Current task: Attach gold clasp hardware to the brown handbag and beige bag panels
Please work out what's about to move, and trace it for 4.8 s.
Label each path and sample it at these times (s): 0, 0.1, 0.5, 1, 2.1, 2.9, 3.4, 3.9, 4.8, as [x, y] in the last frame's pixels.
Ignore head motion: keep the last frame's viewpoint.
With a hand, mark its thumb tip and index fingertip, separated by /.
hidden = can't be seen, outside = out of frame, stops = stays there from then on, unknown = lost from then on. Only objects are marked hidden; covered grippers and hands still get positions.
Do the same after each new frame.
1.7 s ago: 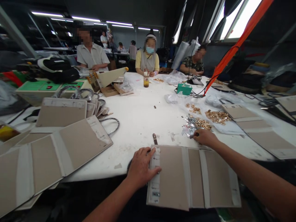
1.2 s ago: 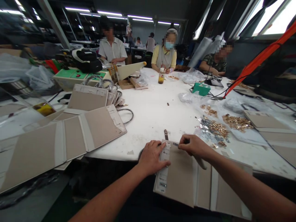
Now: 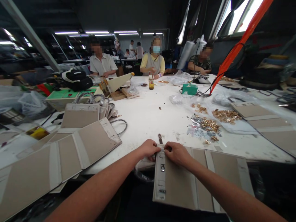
beige bag panel with handles: [202, 180] [203, 180] [205, 183] [203, 182] [203, 184] hidden hidden hidden [248, 106]
beige bag panel with handles: [68, 156] [68, 156] [68, 156] [68, 156] [68, 156] [68, 156] [71, 152] [63, 161] [111, 158]
small metal hand tool: hidden hidden [170, 146] [163, 140] [176, 145] hidden hidden hidden hidden
left hand: [160, 149]/[159, 152] [161, 149]/[159, 152] [161, 148]/[158, 150] [161, 149]/[156, 150] [160, 149]/[157, 152] [165, 137]/[164, 128] [120, 143]/[114, 133] [105, 150]/[104, 139] [137, 131]/[130, 133]
right hand: [167, 151]/[165, 151] [167, 150]/[166, 151] [174, 132]/[177, 142] [161, 129]/[165, 140] [168, 142]/[173, 153] unknown

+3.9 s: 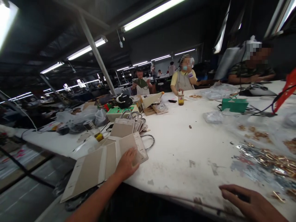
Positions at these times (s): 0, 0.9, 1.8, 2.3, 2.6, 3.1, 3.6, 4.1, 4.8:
beige bag panel with handles: [110, 160] [139, 172] [155, 202] [156, 196] [156, 196] [157, 190] stops
small silver backing plate: hidden hidden hidden hidden hidden hidden hidden [253, 167] [204, 177]
left hand: [136, 160]/[136, 150] [164, 149]/[157, 149] [199, 179]/[204, 169] [195, 194]/[198, 184] [196, 199]/[197, 183] [194, 194]/[197, 179] [194, 193]/[197, 178] [194, 194]/[196, 179] [196, 199]/[196, 183]
right hand: [216, 188]/[215, 189] [181, 187]/[177, 189] outside [219, 208]/[214, 197] [205, 192]/[203, 183] [204, 190]/[202, 184] [206, 187]/[205, 186] [256, 170]/[256, 168] [211, 177]/[212, 182]

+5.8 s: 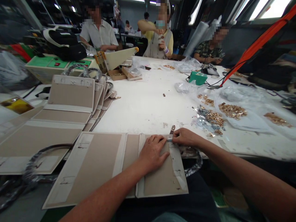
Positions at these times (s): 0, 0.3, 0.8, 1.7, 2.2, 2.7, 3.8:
square silver clasp plate: hidden hidden hidden [193, 107] [179, 153] [175, 157] [175, 160]
left hand: [169, 154]/[168, 140] [168, 152]/[169, 139] [165, 150]/[168, 138] [165, 150]/[168, 137] [170, 152]/[170, 139] [170, 155]/[170, 140] [174, 160]/[169, 141]
right hand: [175, 140]/[176, 142] [174, 140]/[172, 141] [200, 119]/[199, 116] [198, 106]/[197, 109] [182, 151]/[183, 155] [177, 155]/[176, 158] [179, 158]/[178, 157]

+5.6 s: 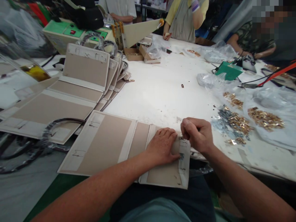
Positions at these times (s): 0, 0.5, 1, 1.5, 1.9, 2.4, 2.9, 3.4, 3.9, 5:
small metal hand tool: [184, 136] [190, 139] hidden hidden hidden hidden hidden [212, 154] [198, 152] outside
left hand: [180, 157]/[179, 137] [181, 157]/[179, 136] [182, 156]/[182, 137] [173, 187]/[185, 163] [181, 200]/[187, 165] [179, 192]/[185, 160] [179, 192]/[185, 159] [180, 191]/[184, 158] [177, 191]/[184, 159] [178, 191]/[185, 165]
right hand: [182, 121]/[187, 139] [196, 124]/[197, 141] [186, 155]/[184, 155] [187, 156]/[184, 155] [187, 156]/[184, 155] [187, 153]/[183, 151] [201, 145]/[197, 144] [230, 139]/[225, 153] [195, 138]/[198, 152] [225, 211]/outside

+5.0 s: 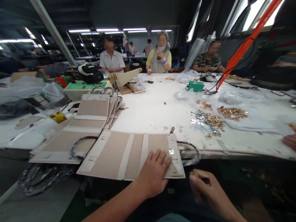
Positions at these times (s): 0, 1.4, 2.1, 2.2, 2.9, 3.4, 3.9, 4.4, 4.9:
beige bag panel with handles: [136, 155] [200, 210] [244, 178] [234, 186] [204, 161] [206, 159] [207, 161] [210, 163] [207, 164]
small metal hand tool: [203, 179] hidden hidden hidden [180, 124] [169, 142] [166, 138] [169, 143] [178, 141]
square silver clasp plate: [172, 151] hidden [181, 136] [174, 159] [170, 153] [171, 154] stops

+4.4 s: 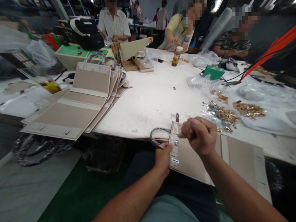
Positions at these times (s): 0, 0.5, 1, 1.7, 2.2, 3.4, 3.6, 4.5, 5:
beige bag panel with handles: [217, 159] [212, 159] [211, 157] stops
small metal hand tool: [182, 134] [185, 132] [184, 130] [184, 129] [183, 128] hidden hidden hidden hidden
left hand: [175, 144]/[173, 146] [176, 149]/[173, 149] [177, 138]/[182, 129] [175, 129]/[178, 126] [176, 128]/[177, 126] unknown
right hand: [186, 124]/[188, 139] [182, 132]/[182, 133] [182, 129]/[181, 131] [182, 129]/[181, 130] [180, 127]/[181, 130] unknown

